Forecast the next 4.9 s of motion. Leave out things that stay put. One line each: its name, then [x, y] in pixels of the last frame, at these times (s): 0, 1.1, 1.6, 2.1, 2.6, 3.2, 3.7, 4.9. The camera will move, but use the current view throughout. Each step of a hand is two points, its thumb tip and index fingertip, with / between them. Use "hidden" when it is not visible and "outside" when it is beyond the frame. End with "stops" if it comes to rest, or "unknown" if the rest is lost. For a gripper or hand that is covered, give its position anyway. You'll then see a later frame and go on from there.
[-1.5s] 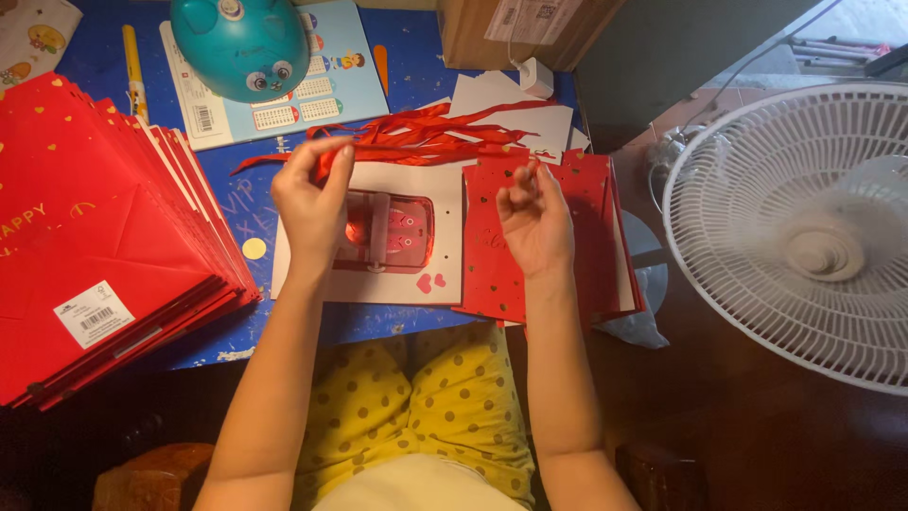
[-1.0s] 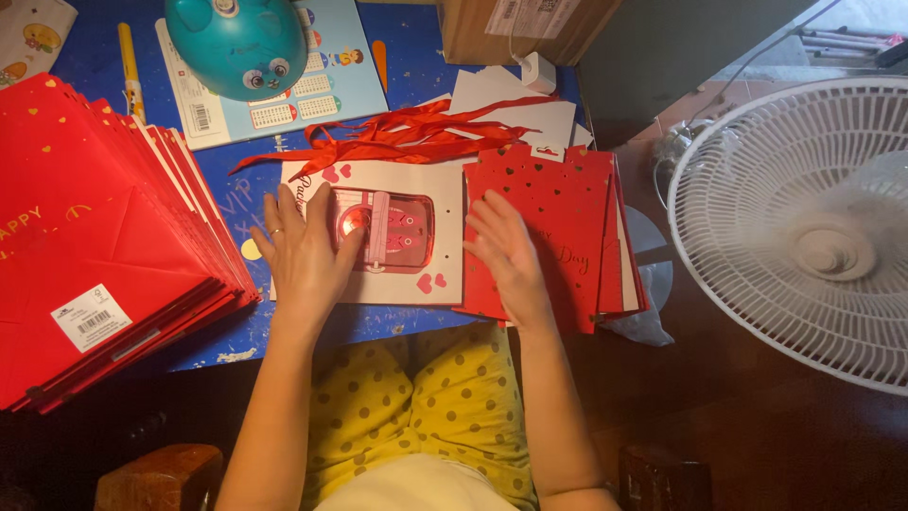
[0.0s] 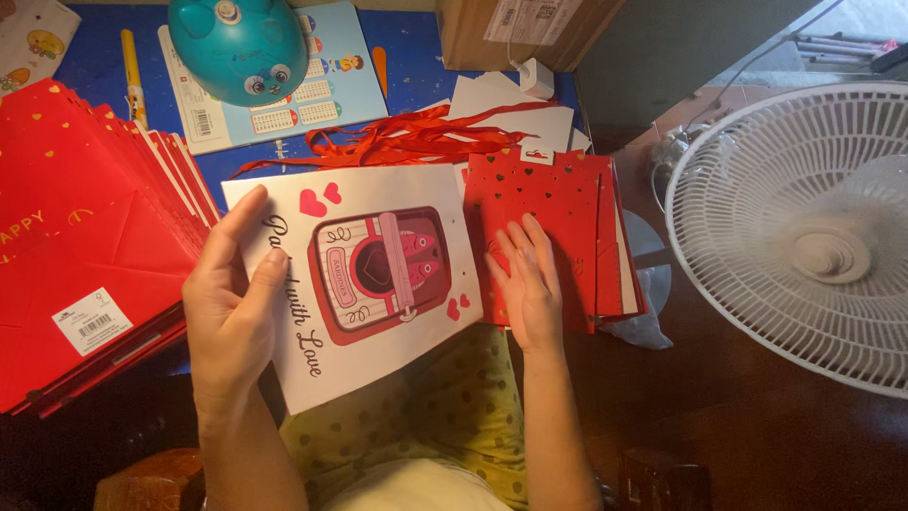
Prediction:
white "Packed with Love" gift bag: [362, 277] [527, 232] [551, 243] stops
red gift bag with gold hearts: [68, 247] [68, 247] [68, 247] [68, 247] [85, 272] [171, 274] [350, 249] [383, 266]
white ribbon handle: hidden hidden hidden [0, 173] [0, 173] [144, 179] [419, 192] [455, 240]
left hand: [281, 253]/[260, 191] [481, 290]/[462, 242] [466, 290]/[463, 249] [265, 273]/[172, 234] [262, 296]/[203, 262] [329, 332]/[298, 311] [380, 373]/[372, 342] [468, 259]/[444, 230]
right hand: [524, 252]/[527, 216] [559, 277]/[593, 251] [532, 278]/[550, 251] [399, 302]/[399, 271] [305, 314]/[296, 277] [317, 237]/[284, 232] [457, 262]/[454, 227] [487, 247]/[499, 209]

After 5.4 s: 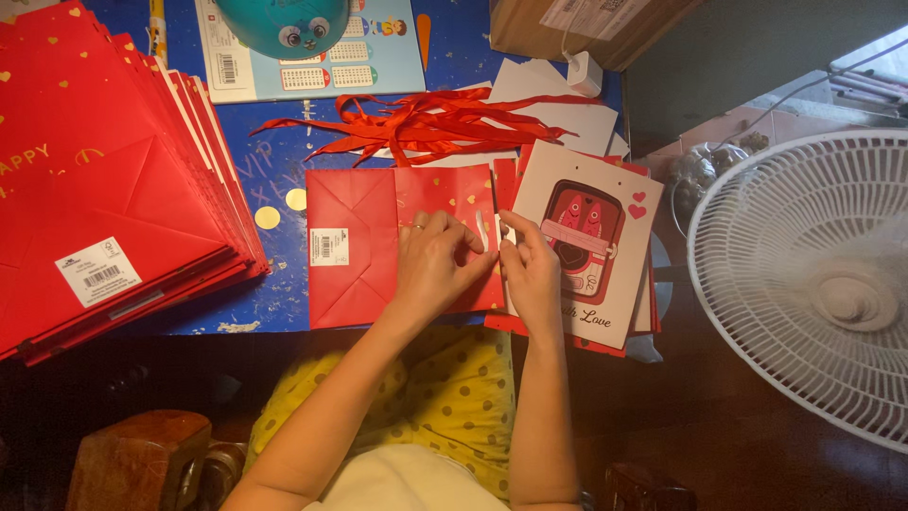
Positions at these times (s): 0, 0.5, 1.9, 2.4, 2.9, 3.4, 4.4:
white ribbon handle: [481, 229] [476, 226] [465, 230] [460, 231] [465, 231] [466, 233] [469, 205]
left hand: [489, 258]/[470, 253] [477, 247]/[468, 250] [480, 252]/[472, 241] [478, 260]/[468, 247] [478, 264]/[470, 257] [467, 247]/[464, 245] [470, 215]/[468, 212]
right hand: [505, 244]/[503, 214] [493, 251]/[490, 229] [506, 244]/[502, 217] [495, 266]/[495, 229] [492, 266]/[487, 253] [491, 260]/[484, 250] [492, 220]/[509, 186]

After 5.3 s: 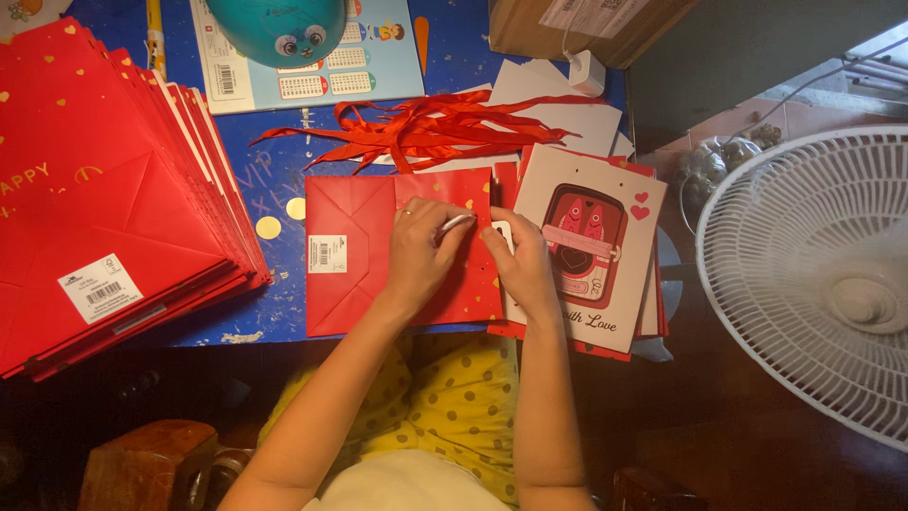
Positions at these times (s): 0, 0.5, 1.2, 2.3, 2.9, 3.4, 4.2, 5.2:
red gift bag with gold hearts: [402, 251] [403, 251] [404, 252] [406, 255] [406, 257] [406, 257] [407, 261] [414, 265]
white ribbon handle: [455, 221] [458, 221] [451, 226] [447, 263] [440, 263] [444, 263] [436, 260] [427, 159]
left hand: [468, 221]/[466, 216] [471, 219]/[464, 215] [463, 221]/[462, 207] [478, 230]/[470, 220] [474, 230]/[469, 224] [475, 232]/[474, 225] [471, 223]/[465, 218] [405, 146]/[399, 111]
right hand: [486, 229]/[491, 209] [485, 235]/[489, 215] [483, 235]/[487, 214] [491, 237]/[487, 215] [487, 237]/[488, 226] [487, 242]/[491, 224] [484, 232]/[488, 221] [589, 173]/[575, 145]

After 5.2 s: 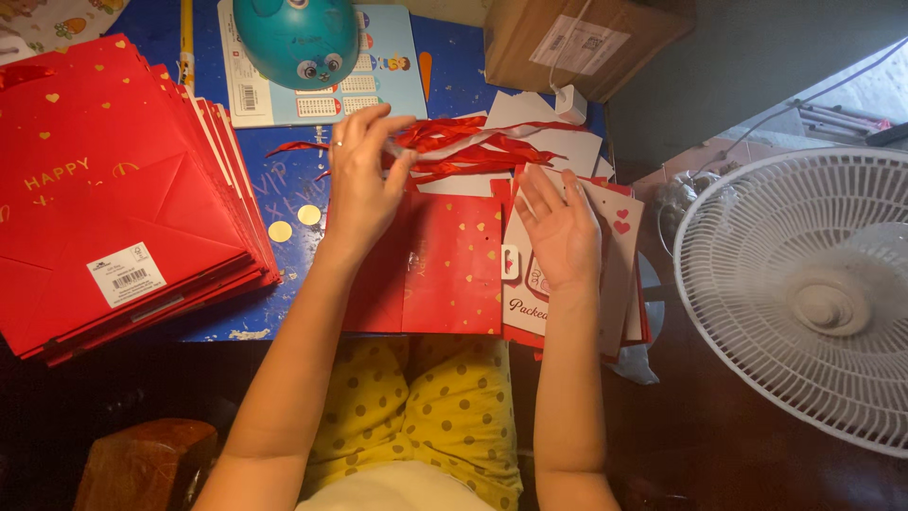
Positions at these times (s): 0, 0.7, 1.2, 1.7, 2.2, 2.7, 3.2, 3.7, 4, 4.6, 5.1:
red gift bag with gold hearts: [416, 263] [412, 261] [426, 252] [382, 233] stops
left hand: [411, 154]/[407, 123] [406, 257]/[398, 213] [377, 255]/[361, 216] [424, 265]/[432, 246] [474, 262]/[450, 238] [460, 240]/[444, 251] [465, 231]/[455, 227] [458, 236]/[455, 238] [445, 220]/[450, 210] [456, 229]/[459, 225] [460, 231]/[459, 224]
right hand: [574, 185]/[560, 162] [500, 252]/[514, 218] [528, 270]/[517, 262] [492, 286]/[471, 271] [499, 250]/[486, 240] [477, 232]/[483, 208] [477, 243]/[487, 208] [477, 237]/[490, 204] [476, 241]/[494, 201] [476, 242]/[486, 207] [496, 230]/[500, 213]

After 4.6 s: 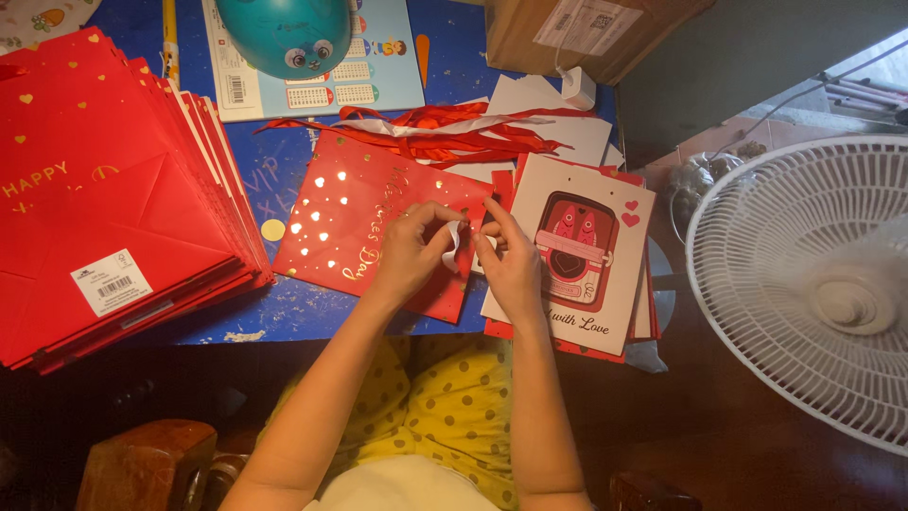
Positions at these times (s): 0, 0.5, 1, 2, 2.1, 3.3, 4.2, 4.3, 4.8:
white ribbon handle: [451, 246] [444, 247] [446, 251] [439, 247] [444, 247] [435, 251] [440, 252] [432, 229] [426, 220]
left hand: [456, 225]/[458, 220] [459, 227]/[458, 219] [465, 231]/[459, 225] [464, 227]/[456, 224] [466, 230]/[459, 225] [463, 230]/[462, 219] [434, 267]/[448, 202] [440, 280]/[455, 218] [451, 264]/[446, 255]
right hand: [476, 237]/[487, 201] [497, 224]/[502, 206] [477, 237]/[482, 229] [482, 240]/[486, 228] [480, 240]/[486, 227] [485, 241]/[485, 229] [495, 224]/[487, 205] [479, 229]/[493, 202] [471, 232]/[466, 225]

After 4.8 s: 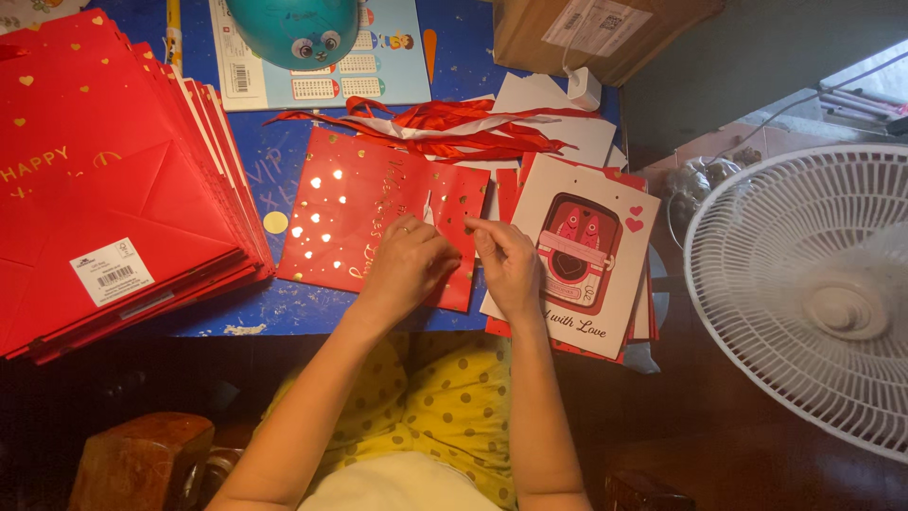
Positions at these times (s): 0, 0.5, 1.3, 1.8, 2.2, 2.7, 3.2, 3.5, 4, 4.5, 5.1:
red gift bag with gold hearts: [383, 220] [386, 212] [387, 213] [387, 212] [386, 212] [387, 212] [386, 211] [386, 211] [386, 212] [396, 216] [444, 207]
white ribbon handle: [430, 217] [430, 214] [440, 234] [429, 223] [446, 243] [445, 246] [437, 246] [440, 247] [414, 231] [371, 236] [261, 238]
left hand: [455, 262]/[450, 252] [448, 231]/[444, 230] [446, 248]/[449, 226] [434, 223]/[428, 231] [473, 259]/[456, 221] [447, 248]/[451, 240] [463, 245]/[454, 231] [462, 250]/[455, 241] [442, 225]/[437, 224] [403, 221]/[397, 215] [309, 204]/[296, 207]
right hand: [476, 230]/[470, 223] [457, 249]/[461, 229] [461, 245]/[465, 226] [461, 247]/[463, 228] [462, 247]/[465, 227] [475, 248]/[466, 224] [475, 248]/[468, 220] [475, 245]/[476, 210] [472, 241]/[480, 209] [478, 250]/[480, 220] [547, 256]/[554, 232]

